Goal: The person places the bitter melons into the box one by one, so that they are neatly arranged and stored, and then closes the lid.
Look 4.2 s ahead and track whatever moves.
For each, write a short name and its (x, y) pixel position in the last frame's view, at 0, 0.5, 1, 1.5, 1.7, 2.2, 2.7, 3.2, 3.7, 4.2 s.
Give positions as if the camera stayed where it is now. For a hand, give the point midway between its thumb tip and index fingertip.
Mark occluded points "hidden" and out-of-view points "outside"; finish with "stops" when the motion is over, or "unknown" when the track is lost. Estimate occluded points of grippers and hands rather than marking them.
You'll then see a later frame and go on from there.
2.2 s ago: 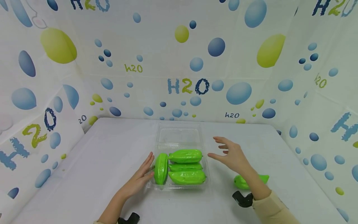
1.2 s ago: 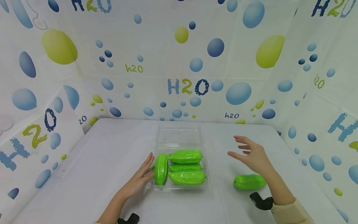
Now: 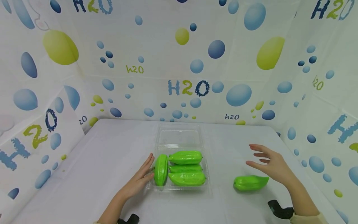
green bitter melon: (251, 183) (251, 183) (251, 183) (251, 183) (251, 183) (251, 183) (251, 183) (251, 180) (252, 174) (252, 168)
right hand: (244, 154) (247, 157) (248, 163) (249, 169) (249, 172) (248, 178) (249, 181) (249, 179) (249, 174) (251, 168)

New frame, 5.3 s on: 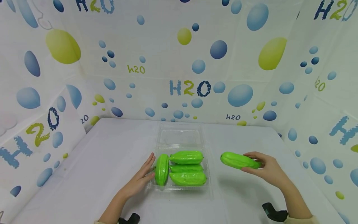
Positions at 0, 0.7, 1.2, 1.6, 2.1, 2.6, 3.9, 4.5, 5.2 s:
green bitter melon: (240, 161) (225, 160) (210, 156) (197, 159) (189, 165) stops
right hand: (239, 161) (223, 160) (208, 157) (195, 159) (187, 165) (186, 166) (194, 157) (202, 142) (201, 142)

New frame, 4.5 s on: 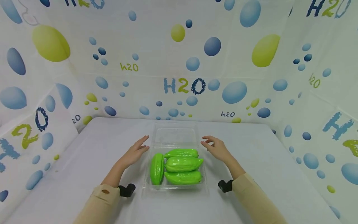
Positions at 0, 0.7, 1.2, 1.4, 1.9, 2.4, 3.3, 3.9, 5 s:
clear plastic box with hinged lid: (176, 159) (176, 159) (177, 156) (177, 153) (176, 152) (174, 160) (174, 162) (174, 164) (178, 161)
left hand: (145, 141) (151, 136) (149, 131) (148, 130) (148, 133) (146, 140) (141, 149) (137, 161) (142, 170)
right hand: (197, 140) (196, 140) (197, 137) (197, 137) (198, 140) (201, 146) (200, 152) (204, 164) (204, 171)

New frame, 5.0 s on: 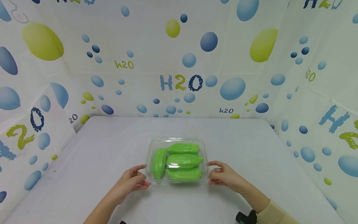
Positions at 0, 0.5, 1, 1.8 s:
right hand: (204, 170) (203, 172) (205, 178) (205, 177)

